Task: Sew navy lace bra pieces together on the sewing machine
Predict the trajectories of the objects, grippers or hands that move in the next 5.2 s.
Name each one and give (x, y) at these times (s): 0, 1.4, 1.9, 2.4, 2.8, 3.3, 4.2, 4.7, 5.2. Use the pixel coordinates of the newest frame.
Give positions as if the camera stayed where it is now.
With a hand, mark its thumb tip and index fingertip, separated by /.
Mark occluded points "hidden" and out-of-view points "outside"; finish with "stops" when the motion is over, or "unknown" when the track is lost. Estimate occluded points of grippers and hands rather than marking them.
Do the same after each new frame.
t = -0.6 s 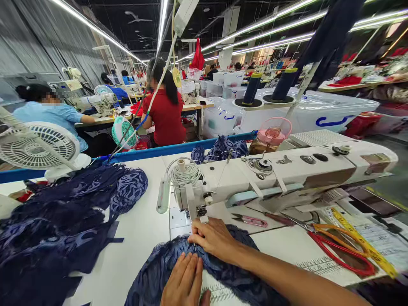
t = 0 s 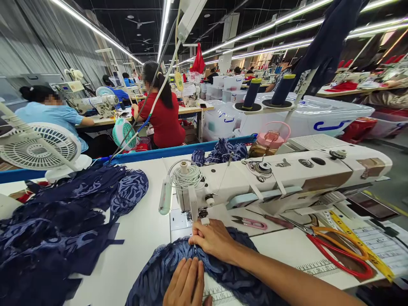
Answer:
navy lace bra cup piece: (131, 190) (131, 190) (131, 190) (131, 190) (128, 186) (139, 204) (172, 253) (175, 268) (177, 263)
left hand: (203, 286)/(204, 265) outside unknown
right hand: (189, 239)/(196, 240) outside unknown

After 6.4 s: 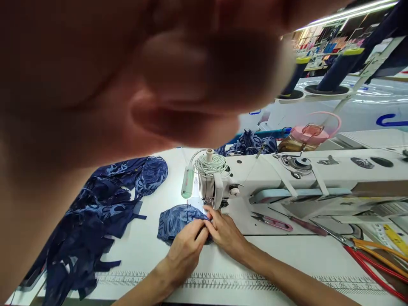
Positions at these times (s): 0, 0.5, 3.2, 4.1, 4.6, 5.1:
navy lace bra cup piece: (180, 222) (173, 212) (181, 202) (180, 201) stops
left hand: (196, 233)/(209, 228) (193, 219)/(200, 205) (191, 222)/(206, 218) (203, 222)/(203, 219) (203, 219)/(203, 222) (198, 215)/(198, 220)
right hand: (210, 222)/(203, 210) (217, 234)/(198, 231) unknown

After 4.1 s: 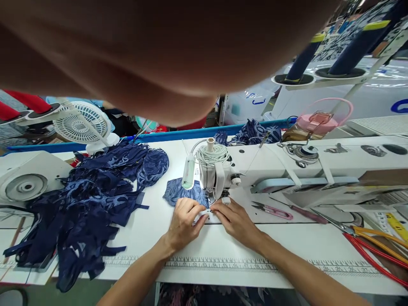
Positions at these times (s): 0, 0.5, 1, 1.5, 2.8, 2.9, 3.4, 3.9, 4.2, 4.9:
left hand: (205, 213)/(206, 210) (206, 209)/(206, 213) (201, 206)/(201, 210) stops
right hand: (219, 209)/(212, 208) (215, 211)/(212, 213) (213, 211)/(209, 204) stops

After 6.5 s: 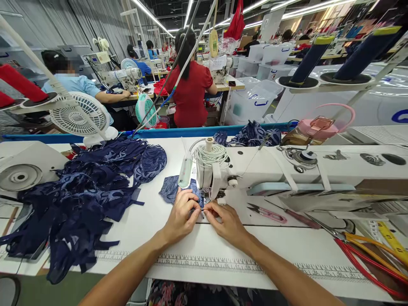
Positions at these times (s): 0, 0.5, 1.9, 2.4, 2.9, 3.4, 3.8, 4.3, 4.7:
left hand: (197, 207)/(199, 209) (193, 202)/(194, 207) (199, 202)/(197, 207) (198, 202)/(197, 207) (194, 207)/(202, 205) (190, 208)/(201, 206) (186, 209)/(201, 206) (189, 208)/(201, 206) (187, 206)/(201, 200)
right hand: (208, 209)/(206, 213) (213, 212)/(202, 208) (219, 208)/(208, 206) (216, 208)/(205, 202) (218, 210)/(204, 203) (220, 209)/(202, 202) (221, 209)/(205, 202) (223, 210)/(205, 202) (224, 206)/(213, 205)

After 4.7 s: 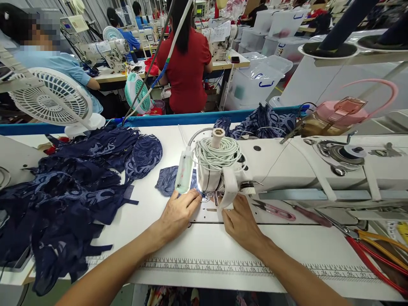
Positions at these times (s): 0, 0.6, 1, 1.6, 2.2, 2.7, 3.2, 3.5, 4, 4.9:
navy lace bra cup piece: (176, 182) (175, 179) (175, 178) (175, 178) (176, 182) (175, 181) (176, 182) (176, 182) (176, 183) (162, 214)
left hand: (186, 207)/(202, 200) (184, 203)/(200, 198) (184, 202)/(200, 197) (182, 201)/(201, 194) (181, 208)/(199, 200) (182, 207)/(201, 198) (182, 206)/(202, 199) (184, 205)/(203, 198) (185, 205)/(202, 199) (183, 213)/(187, 216)
right hand: (227, 206)/(215, 206) (228, 207)/(219, 210) (223, 207)/(217, 206) (232, 201)/(221, 198) (229, 202)/(222, 201) (224, 206)/(221, 212) (220, 207)/(215, 211) (219, 208)/(214, 212) (218, 209)/(213, 211) (214, 217)/(208, 215)

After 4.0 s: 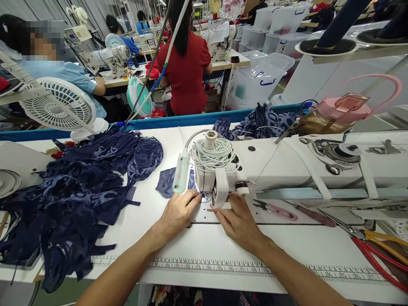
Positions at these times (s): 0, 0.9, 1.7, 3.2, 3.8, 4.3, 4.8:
navy lace bra cup piece: (176, 184) (163, 214) (186, 243) (181, 248) (185, 248) (184, 243) (196, 280)
left hand: (185, 205)/(201, 199) (183, 213)/(187, 216) (196, 234)/(191, 234) (191, 273)/(198, 273) (191, 274)/(203, 279) (198, 263)/(202, 263) (223, 262)/(221, 269)
right hand: (218, 209)/(213, 211) (213, 217)/(207, 215) (205, 243)/(199, 234) (217, 268)/(215, 275) (219, 270)/(218, 276) (220, 256)/(214, 262) (228, 251)/(222, 270)

